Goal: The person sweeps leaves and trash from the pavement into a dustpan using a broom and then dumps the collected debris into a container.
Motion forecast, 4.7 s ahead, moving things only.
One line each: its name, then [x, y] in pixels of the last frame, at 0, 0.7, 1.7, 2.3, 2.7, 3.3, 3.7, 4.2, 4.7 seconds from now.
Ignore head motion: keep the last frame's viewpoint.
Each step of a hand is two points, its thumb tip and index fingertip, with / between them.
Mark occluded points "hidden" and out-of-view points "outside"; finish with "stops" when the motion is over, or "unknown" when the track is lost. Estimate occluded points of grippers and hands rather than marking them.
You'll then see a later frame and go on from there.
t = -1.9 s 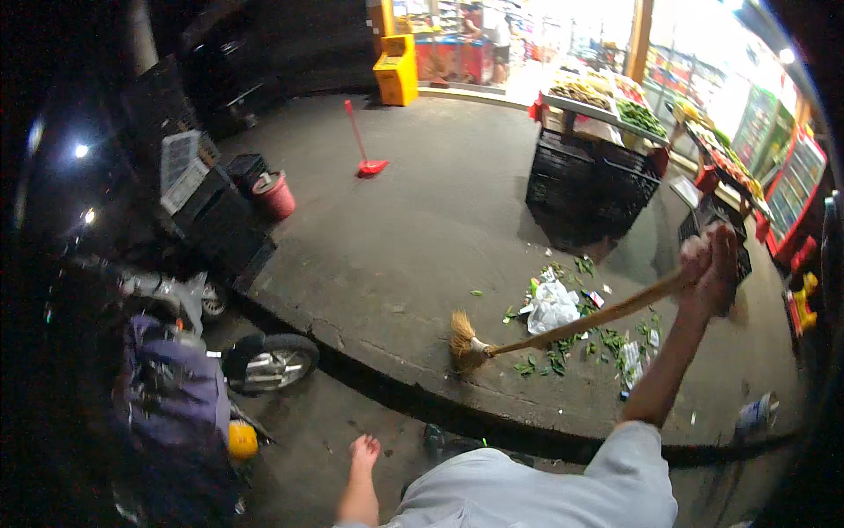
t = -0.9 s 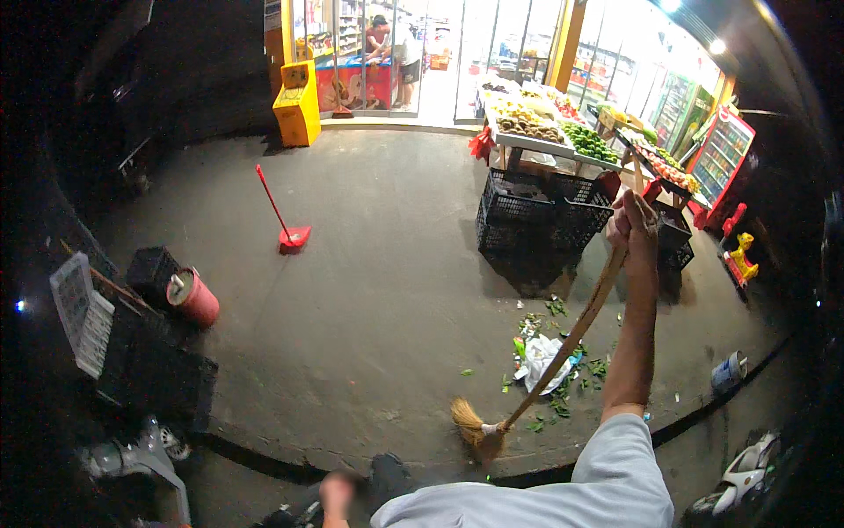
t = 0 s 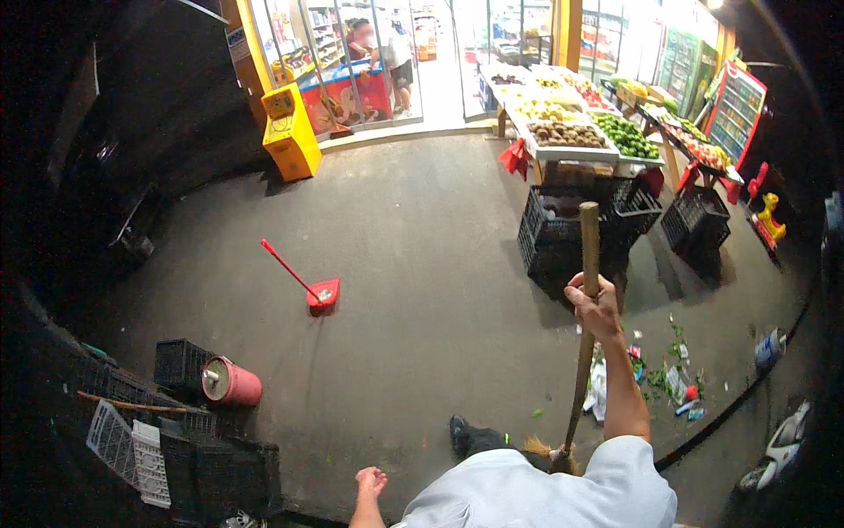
straw broom with wooden handle: [583, 370] [475, 284] [430, 325] [406, 337] [401, 355] [450, 408] [504, 444] [601, 459] [605, 428]
red long-handled dustpan: [318, 292] [318, 292] [318, 292] [317, 277] [319, 278] [411, 288] [513, 315] [583, 332] [599, 331]
left hand: [375, 468]/[375, 468] [484, 310]/[486, 284] [329, 305]/[326, 307] [282, 252]/[272, 258] [301, 248]/[297, 252] [406, 255]/[400, 255] [507, 286]/[502, 285] [593, 314]/[586, 312] [615, 321]/[611, 319]
right hand: [573, 289]/[577, 288] [503, 271]/[508, 264] [436, 384]/[441, 383] [374, 379]/[382, 381] [358, 392]/[361, 398] [384, 426]/[388, 432] [431, 448]/[432, 455] [567, 466]/[565, 473] [583, 434]/[587, 443]

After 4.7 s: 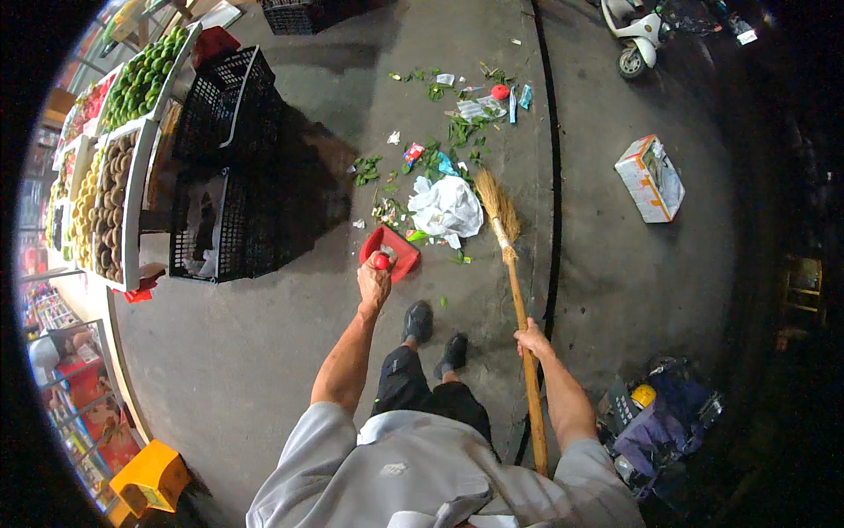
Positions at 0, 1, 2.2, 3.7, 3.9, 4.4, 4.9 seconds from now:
straw broom with wooden handle: [517, 293] [496, 337] [676, 289] [713, 245] [710, 240] stops
red long-handled dustpan: [389, 253] [391, 260] [648, 186] [670, 180] [667, 176] [677, 171] [676, 163]
crumpled white plastic bag: [446, 209] [393, 247] [639, 172] [672, 184] [668, 181] [683, 180] [680, 176]
left hand: [394, 258]/[387, 257] [389, 237]/[382, 237] [703, 170]/[698, 170] [722, 180]/[717, 176] [721, 177]/[717, 175] [727, 176]/[724, 172] [733, 169]/[729, 165]
right hand: [515, 334]/[523, 320] [534, 417]/[536, 391] [653, 352]/[664, 336] [713, 283]/[713, 280] [714, 282]/[717, 276] [709, 284]/[712, 276] [711, 280]/[711, 282]

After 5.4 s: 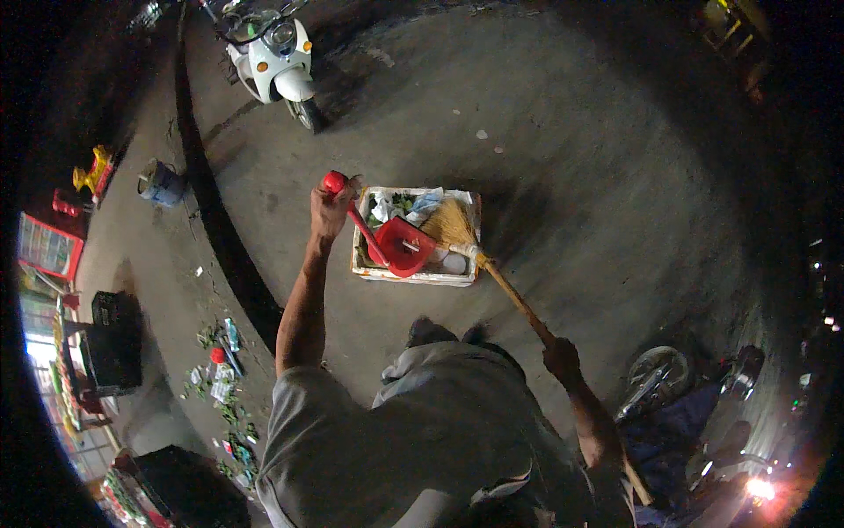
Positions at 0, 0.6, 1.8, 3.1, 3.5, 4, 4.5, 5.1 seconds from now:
straw broom with wooden handle: [514, 296] [531, 262] [356, 504] outside outside outside outside [240, 522]
red long-handled dustpan: [398, 247] [336, 278] outside outside outside outside outside outside
pile of green leaves and scraps: [231, 416] [231, 416] [231, 416] [231, 416] [231, 416] outside outside [200, 507]
left hand: [353, 181]/[352, 191] [276, 262]/[278, 260] outside outside outside outside outside outside
right hand: [549, 353]/[546, 329] [597, 377]/[598, 354] [378, 488]/[379, 483] outside/[305, 520] outside outside outside outside/[249, 520]

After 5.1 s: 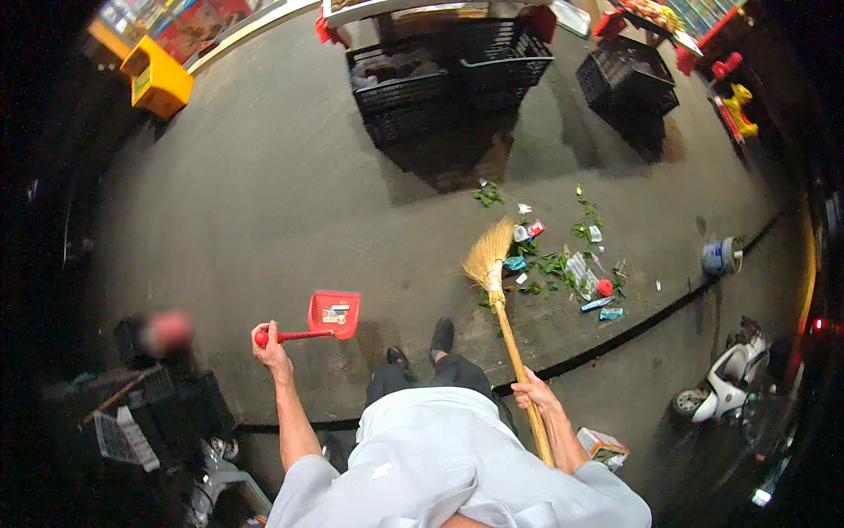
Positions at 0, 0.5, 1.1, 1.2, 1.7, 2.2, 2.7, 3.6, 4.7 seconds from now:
straw broom with wooden handle: [506, 330] [451, 239] [472, 260] [466, 249] [456, 298] [478, 416] [481, 376] [581, 213] [597, 220]
red long-handled dustpan: [331, 317] [352, 240] [405, 158] [414, 152] [464, 164] [485, 215] [499, 214] [494, 198] [508, 227]
pile of green leaves and scraps: [541, 257] [535, 236] [530, 199] [529, 197] [517, 260] stops
left hand: [270, 324]/[268, 327] [301, 227]/[298, 230] [378, 138]/[374, 140] [389, 134]/[385, 135] [455, 143]/[451, 142] [478, 194]/[474, 191] [485, 197]/[482, 193] [463, 202]/[462, 195] [474, 238]/[467, 231]
right hand: [513, 388]/[516, 364] [451, 272]/[455, 259] [458, 322]/[466, 313] [447, 311]/[459, 304] [413, 371]/[439, 357] [416, 440]/[435, 444] [428, 390]/[436, 394] [574, 232]/[583, 222] [600, 250]/[601, 235]

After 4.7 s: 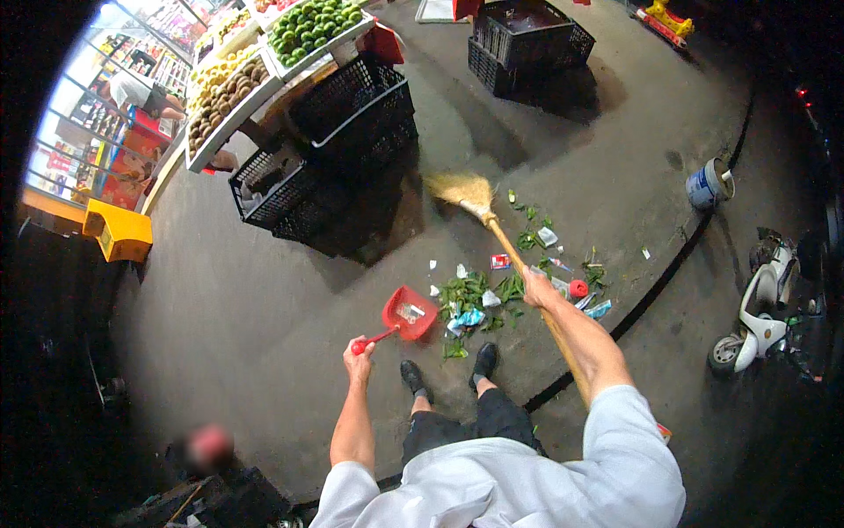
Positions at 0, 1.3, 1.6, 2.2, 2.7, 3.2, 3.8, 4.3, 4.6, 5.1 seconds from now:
straw broom with wooden handle: [514, 256] [557, 324] [588, 287] [551, 340] [638, 334] [583, 385] [582, 423] [547, 430] [597, 426] [611, 400]
red long-handled dustpan: [407, 315] [408, 312] [410, 313] [417, 315] [424, 315] [429, 318] [421, 330] [412, 334] [416, 334] [440, 331]
pile of green leaves and scraps: [472, 297] [475, 292] [481, 291] [481, 296] [485, 293] [502, 298] [472, 296] stops
small red plastic cup: [578, 288] [578, 288] [578, 288] [578, 288] [578, 288] [542, 300] [524, 288] stops
clear ribbed plastic tray: [559, 288] [559, 288] [559, 288] [559, 288] [559, 288] [525, 285] [521, 292] stops
blue wrapper: [597, 310] [597, 310] [597, 310] [597, 310] [597, 310] [555, 348] [552, 369] [484, 356] stops
left hand: [373, 345]/[365, 339] [374, 335]/[367, 329] [381, 332]/[374, 326] [387, 334]/[380, 329] [390, 336]/[383, 330] [397, 329]/[391, 323] [390, 334]/[384, 330] [381, 346]/[376, 341] [381, 346]/[375, 341] [401, 348]/[395, 344]
right hand: [527, 293]/[526, 271] [589, 409]/[591, 372] [600, 352]/[605, 315] [577, 432]/[581, 393] [623, 364]/[641, 343] [577, 458]/[590, 427] [557, 461]/[580, 442] [517, 494]/[543, 470] [570, 466]/[594, 447] [598, 472]/[612, 444]

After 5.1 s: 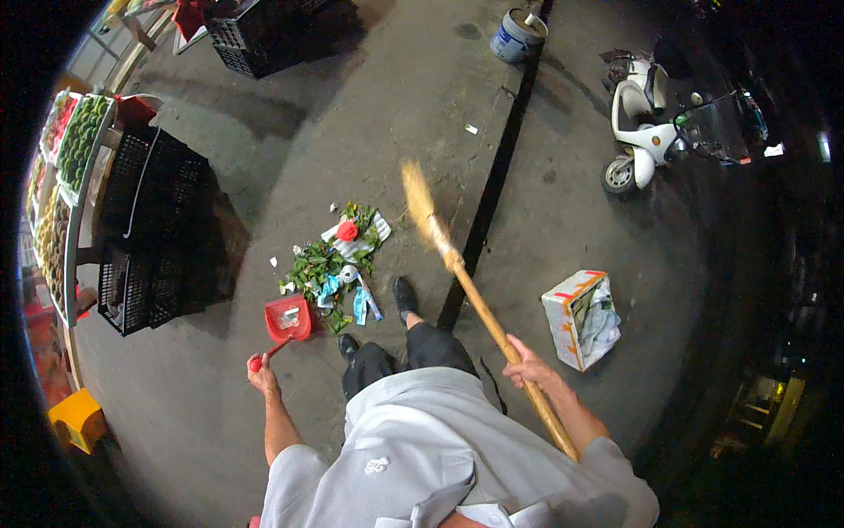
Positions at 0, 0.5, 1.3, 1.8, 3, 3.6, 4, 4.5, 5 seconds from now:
straw broom with wooden handle: [475, 297] [522, 187] [503, 210] [448, 265] [389, 347] [369, 373] [364, 403] [383, 421] [329, 436]
red long-handled dustpan: [286, 321] [291, 309] [287, 310] [285, 323] [252, 362] [260, 359] [248, 364] stops
pile of green leaves and scraps: [320, 267] [320, 267] [320, 267] [312, 263] [284, 325] [292, 345] [267, 356] [284, 343] [261, 354]
small red plastic cup: [347, 231] [347, 231] [347, 231] [347, 231] [296, 318] [288, 339] [270, 383] [280, 384] [275, 400]
clear ribbed plastic tray: [359, 236] [359, 236] [359, 236] [359, 236] [331, 306] [335, 321] [327, 335] [340, 313] hidden
left hand: [264, 355]/[259, 355] [269, 351]/[263, 352] [269, 342]/[262, 344] [276, 351]/[270, 353] [252, 370]/[247, 368] [255, 349]/[250, 347] [245, 357]/[242, 355] [260, 370]/[255, 365] [267, 380]/[261, 371]
right hand: [506, 374]/[509, 337] [518, 211]/[525, 193] [513, 247]/[515, 218] [515, 338]/[502, 301] [431, 413]/[429, 375] [428, 425]/[408, 395] [422, 477]/[410, 447] [388, 467]/[403, 441] [357, 497]/[360, 467]

